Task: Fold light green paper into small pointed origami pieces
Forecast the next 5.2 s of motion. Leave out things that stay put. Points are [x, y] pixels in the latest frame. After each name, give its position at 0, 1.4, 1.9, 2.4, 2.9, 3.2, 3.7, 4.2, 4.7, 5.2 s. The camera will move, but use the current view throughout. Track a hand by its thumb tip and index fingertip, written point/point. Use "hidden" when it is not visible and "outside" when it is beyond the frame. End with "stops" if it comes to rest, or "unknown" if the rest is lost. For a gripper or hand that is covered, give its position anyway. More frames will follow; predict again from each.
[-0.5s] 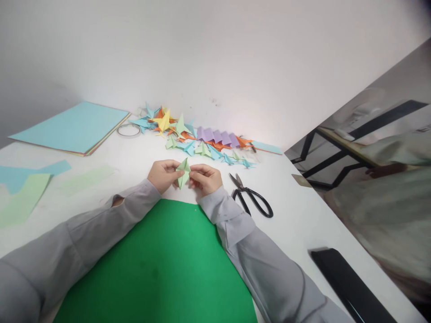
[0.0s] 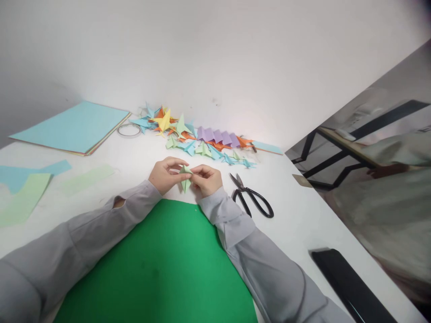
light green folded origami piece: [185, 178] [194, 181] [195, 185] [193, 184] [193, 182] [192, 182] [190, 178] stops
left hand: [192, 176]/[188, 167] [187, 175]/[195, 171] [188, 178]/[196, 178] [189, 175]/[196, 176] [188, 171]/[194, 171] [194, 178]/[195, 173] [190, 175]/[194, 174] [191, 175]/[194, 173] [190, 172]/[193, 172] [190, 172]/[188, 160]
right hand: [189, 174]/[191, 172] [197, 175]/[195, 174] [197, 176]/[195, 177] [195, 177]/[194, 177] [196, 176]/[194, 176] [194, 176]/[192, 175] stops

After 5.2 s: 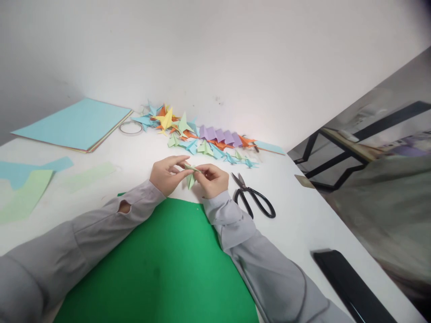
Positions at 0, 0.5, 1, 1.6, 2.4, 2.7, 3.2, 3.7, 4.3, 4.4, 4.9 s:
light green folded origami piece: [191, 175] [183, 178] [184, 181] [185, 181] [184, 180] [183, 182] [182, 179] [184, 179] stops
left hand: [192, 170]/[191, 159] [193, 172]/[187, 166] [193, 171]/[189, 168] [193, 169]/[189, 167] [188, 162]/[188, 170] [190, 163]/[188, 170] [182, 152]/[187, 169] [182, 154]/[188, 166] [187, 160]/[184, 168] [186, 158]/[183, 169] [190, 161]/[185, 169]
right hand: [196, 171]/[194, 170] [185, 174]/[189, 178] stops

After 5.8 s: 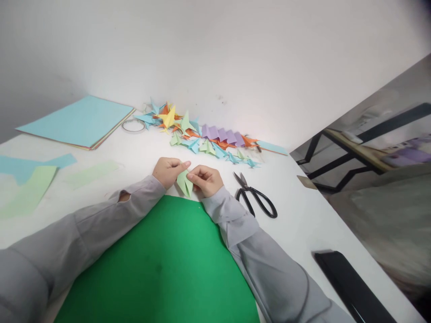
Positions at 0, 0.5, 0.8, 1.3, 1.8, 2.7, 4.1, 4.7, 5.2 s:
light green folded origami piece: [185, 182] [186, 175] [191, 168] [193, 176] [195, 182] [195, 185] [191, 172] stops
left hand: [193, 164]/[182, 176] [188, 152]/[187, 168] [195, 168]/[187, 157] [195, 177]/[192, 164] [196, 178]/[197, 167] [198, 187]/[199, 171] [198, 174]/[191, 172] [196, 171]/[191, 170] [195, 169]/[190, 169]
right hand: [186, 175]/[191, 178] [188, 171]/[192, 175] [195, 165]/[196, 166] [187, 169]/[195, 176] [191, 167]/[202, 178] [203, 156]/[202, 181] [183, 178]/[193, 181] [180, 182]/[186, 182] [181, 179]/[186, 181]

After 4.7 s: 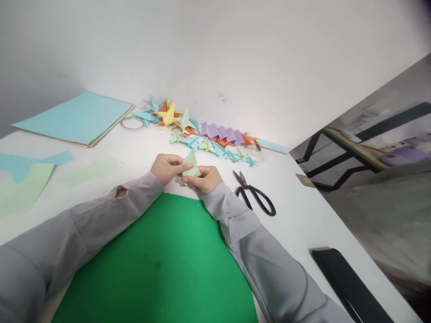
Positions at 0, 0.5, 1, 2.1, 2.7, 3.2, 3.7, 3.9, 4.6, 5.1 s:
light green folded origami piece: [191, 167] [190, 166] [189, 166] [194, 168] [200, 172] [204, 169] [201, 169] [201, 168] stops
left hand: [196, 168]/[190, 168] [195, 167]/[189, 167] [195, 164]/[188, 165] [197, 170]/[189, 165] [199, 178]/[192, 179] [195, 180]/[193, 178] [195, 173]/[192, 176] [201, 180]/[189, 179] [202, 178]/[190, 174] [199, 178]/[194, 183]
right hand: [180, 179]/[186, 179] [180, 177]/[186, 179] [181, 183]/[184, 175] [198, 158]/[194, 164] [195, 160]/[193, 167] [203, 155]/[199, 161] [198, 158]/[194, 162] [196, 160]/[191, 168] [192, 162]/[194, 170] [192, 162]/[195, 174]

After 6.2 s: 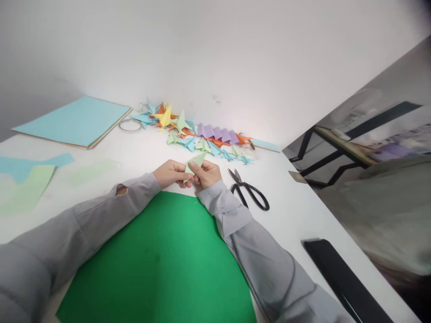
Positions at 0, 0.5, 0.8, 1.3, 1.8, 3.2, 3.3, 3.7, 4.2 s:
light green folded origami piece: [195, 163] [187, 156] [184, 159] [186, 160] [188, 160] [196, 164] [197, 165] [193, 164] [190, 166]
left hand: [196, 179]/[192, 181] [197, 175]/[191, 176] [193, 179]/[191, 179] [194, 178]/[193, 179] [197, 184]/[194, 182] [200, 187]/[193, 191] [200, 186]/[194, 190] [197, 181]/[194, 184] [198, 183]/[190, 185]
right hand: [189, 162]/[190, 167] [187, 157]/[190, 172] [186, 163]/[187, 176] [189, 162]/[189, 175] [183, 167]/[182, 169] [180, 171]/[186, 173] [180, 170]/[188, 173] [191, 157]/[187, 170] [193, 157]/[193, 171]

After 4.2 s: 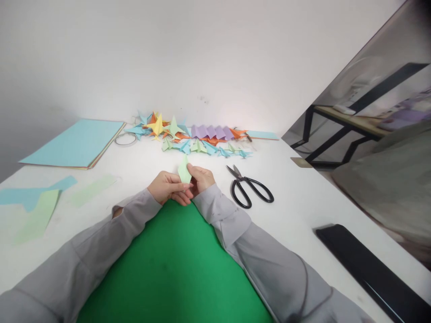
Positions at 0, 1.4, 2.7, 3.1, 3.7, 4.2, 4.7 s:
left hand: [194, 187]/[188, 190] [185, 176]/[181, 178] [181, 168]/[180, 168] [185, 173]/[183, 168] [187, 177]/[181, 172] [182, 172]/[178, 168] [181, 168]/[177, 169]
right hand: [187, 163]/[189, 175] [185, 162]/[190, 166] [185, 168]/[186, 163] [187, 169]/[186, 166] [187, 168]/[185, 163] [182, 171]/[181, 169] [184, 167]/[184, 167]

